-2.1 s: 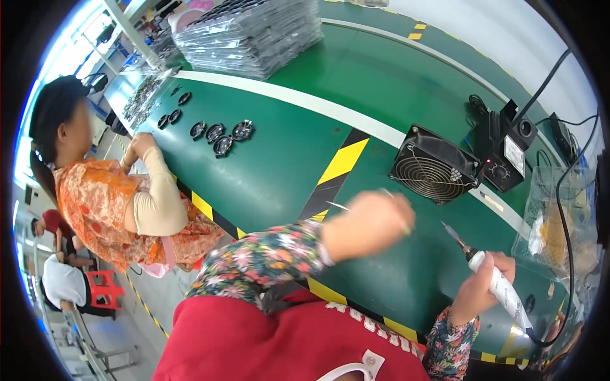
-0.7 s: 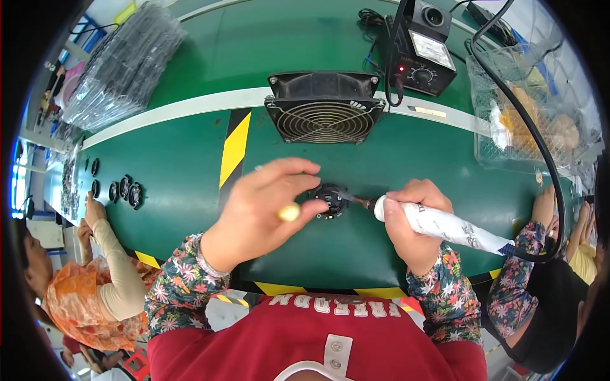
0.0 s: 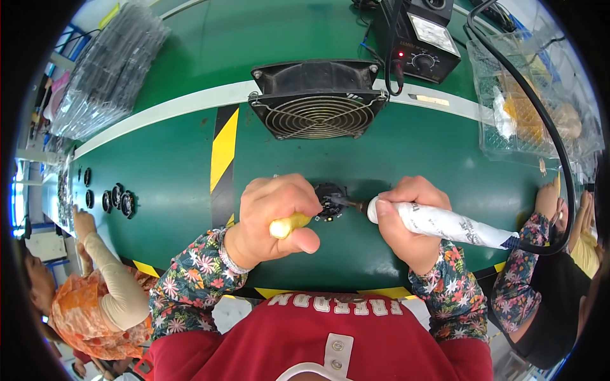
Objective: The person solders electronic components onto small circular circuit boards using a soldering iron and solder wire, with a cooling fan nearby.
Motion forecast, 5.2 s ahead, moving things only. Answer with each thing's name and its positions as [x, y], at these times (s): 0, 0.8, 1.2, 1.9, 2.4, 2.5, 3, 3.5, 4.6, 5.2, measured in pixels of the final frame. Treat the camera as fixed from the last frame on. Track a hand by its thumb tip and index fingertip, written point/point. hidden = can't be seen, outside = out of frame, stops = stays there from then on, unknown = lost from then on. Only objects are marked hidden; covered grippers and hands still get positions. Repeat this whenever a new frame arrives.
soldering iron with white-wrapped handle: [427, 219] [421, 220] [416, 227] [424, 222] [421, 223] [421, 223] [423, 226] [427, 222] [423, 235] [420, 225]
left hand: [322, 254]/[313, 211] [315, 258]/[309, 221] [319, 256]/[310, 219] [328, 237]/[313, 214] [331, 238]/[314, 215] [331, 238]/[313, 215] [340, 234]/[312, 215] [338, 237]/[315, 215] [337, 238]/[318, 212] [341, 226]/[313, 210]
right hand: [383, 204]/[392, 204] [371, 204]/[387, 209] [372, 206]/[384, 207] [378, 203]/[393, 209] [376, 205]/[392, 209] [377, 204]/[393, 208] [379, 205]/[396, 209] [380, 206]/[396, 211] [378, 216]/[393, 215] [374, 209]/[391, 211]

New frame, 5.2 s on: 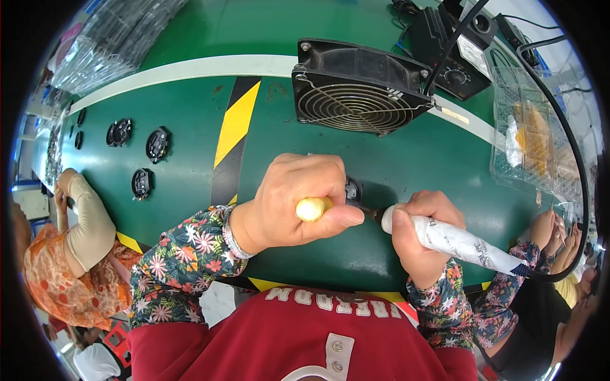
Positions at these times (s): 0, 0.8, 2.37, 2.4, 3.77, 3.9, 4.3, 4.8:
soldering iron with white-wrapped handle: [437, 235] [427, 257] [461, 229] [461, 229] [450, 232] [448, 232] [446, 229] [441, 231]
yellow-handled metal pick: [312, 208] [317, 208] [157, 166] [161, 165] [316, 211] [315, 214] [310, 214] hidden
round black circuit board housing: [158, 144] [158, 144] [157, 146] [159, 144] [358, 196] stops
left hand: [367, 226]/[334, 204] [374, 221]/[335, 206] [180, 146]/[171, 153] [179, 148]/[170, 151] [364, 242]/[341, 203] [367, 241]/[340, 206] [364, 235]/[336, 206] unknown
right hand: [394, 212]/[410, 217] [383, 227]/[398, 229] [440, 205]/[447, 202] [438, 204]/[446, 201] [404, 208]/[417, 212] [402, 208]/[416, 212] [398, 203]/[414, 208] [397, 204]/[413, 210]

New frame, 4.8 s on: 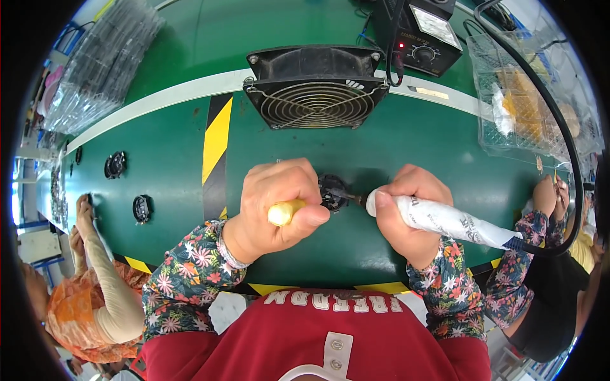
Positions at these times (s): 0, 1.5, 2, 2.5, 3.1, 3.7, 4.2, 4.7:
soldering iron with white-wrapped handle: [427, 214] [429, 221] [431, 220] [430, 222] [430, 227] [428, 225] [425, 224] [422, 223]
right hand: [376, 194]/[393, 197] [382, 197]/[401, 205] [382, 199]/[401, 207] [382, 202]/[399, 209] [382, 205]/[399, 213] [377, 203]/[393, 207] [374, 205]/[392, 208] [369, 203]/[390, 211]

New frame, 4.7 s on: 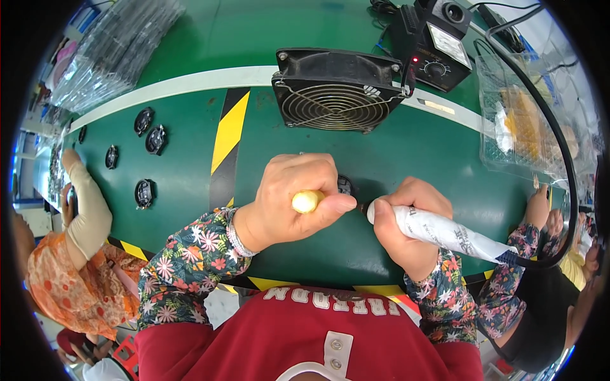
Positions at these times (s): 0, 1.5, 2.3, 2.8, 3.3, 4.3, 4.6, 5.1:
soldering iron with white-wrapped handle: [425, 226] [463, 221] [444, 226] [436, 219] [434, 217] [424, 231] stops
yellow-handled metal pick: [306, 201] [177, 139] [289, 205] [298, 197] [301, 204] [299, 201] stops
round black circuit board housing: [156, 140] hidden [333, 190] [339, 184] stops
left hand: [363, 207]/[326, 201] [189, 133]/[180, 140] [317, 211]/[326, 193] [339, 218]/[323, 191] [355, 222]/[323, 198] unknown
right hand: [377, 203]/[396, 213] [443, 193]/[451, 193] [402, 199]/[416, 202] [391, 195]/[404, 200] [389, 193]/[404, 199] [382, 202]/[398, 207] [384, 201]/[398, 206] [379, 201]/[394, 204]

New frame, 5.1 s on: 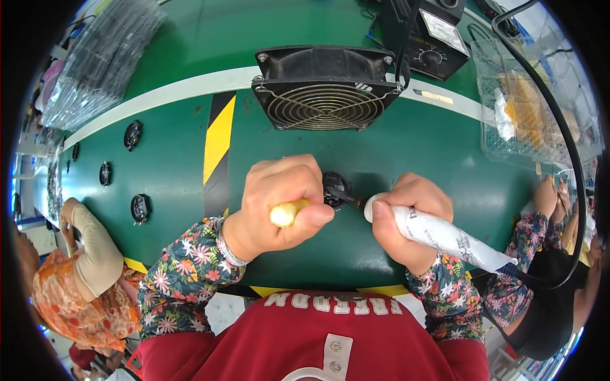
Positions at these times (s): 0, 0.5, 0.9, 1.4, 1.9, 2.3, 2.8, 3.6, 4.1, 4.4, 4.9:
soldering iron with white-wrapped handle: [424, 229] [423, 228] [432, 227] [432, 221] [432, 226] [429, 224] [430, 224] [428, 225] [421, 237] [419, 240] [437, 235]
yellow-handled metal pick: [287, 212] [288, 213] [291, 212] [294, 210] [298, 217] [302, 212] [296, 202] [298, 205] [296, 206] [284, 205] [280, 209]
left hand: [338, 219]/[315, 201] [350, 215]/[313, 205] [351, 214]/[314, 204] [354, 214]/[314, 205] [357, 223]/[317, 210] [359, 213]/[318, 207] [346, 200]/[318, 199] [350, 206]/[320, 201] [348, 205]/[319, 200] [335, 190]/[307, 199] [325, 191]/[310, 200]
right hand: [376, 204]/[392, 206] [372, 202]/[391, 208] [385, 202]/[401, 207] [384, 200]/[400, 208] [383, 204]/[402, 210] [384, 202]/[402, 210] [382, 203]/[398, 207] [378, 203]/[396, 206] [372, 210]/[390, 213] [370, 212]/[384, 214] [389, 210]/[405, 212]

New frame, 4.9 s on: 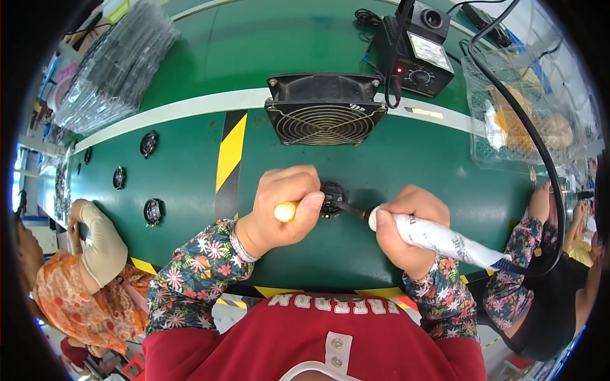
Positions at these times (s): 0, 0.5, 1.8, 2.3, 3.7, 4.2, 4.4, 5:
soldering iron with white-wrapped handle: [425, 234] [444, 203] [445, 212] [439, 221] [426, 218] [424, 220] [422, 224] [418, 236]
yellow-handled metal pick: [286, 211] [272, 221] [163, 227] [294, 225] [303, 222] [303, 217] stops
round black circuit board housing: [153, 211] [153, 211] [155, 213] [317, 198] [338, 199] stops
left hand: [325, 195]/[313, 205] [321, 205]/[307, 205] [173, 217]/[163, 206] [308, 221]/[315, 201] [349, 241]/[324, 213] [351, 235]/[324, 211] stops
right hand: [382, 213]/[395, 214] [406, 184]/[416, 192] [428, 187]/[434, 197] [396, 199]/[407, 202] [388, 198]/[397, 204] [382, 201]/[398, 206] [380, 205]/[397, 209] [379, 212]/[392, 214]

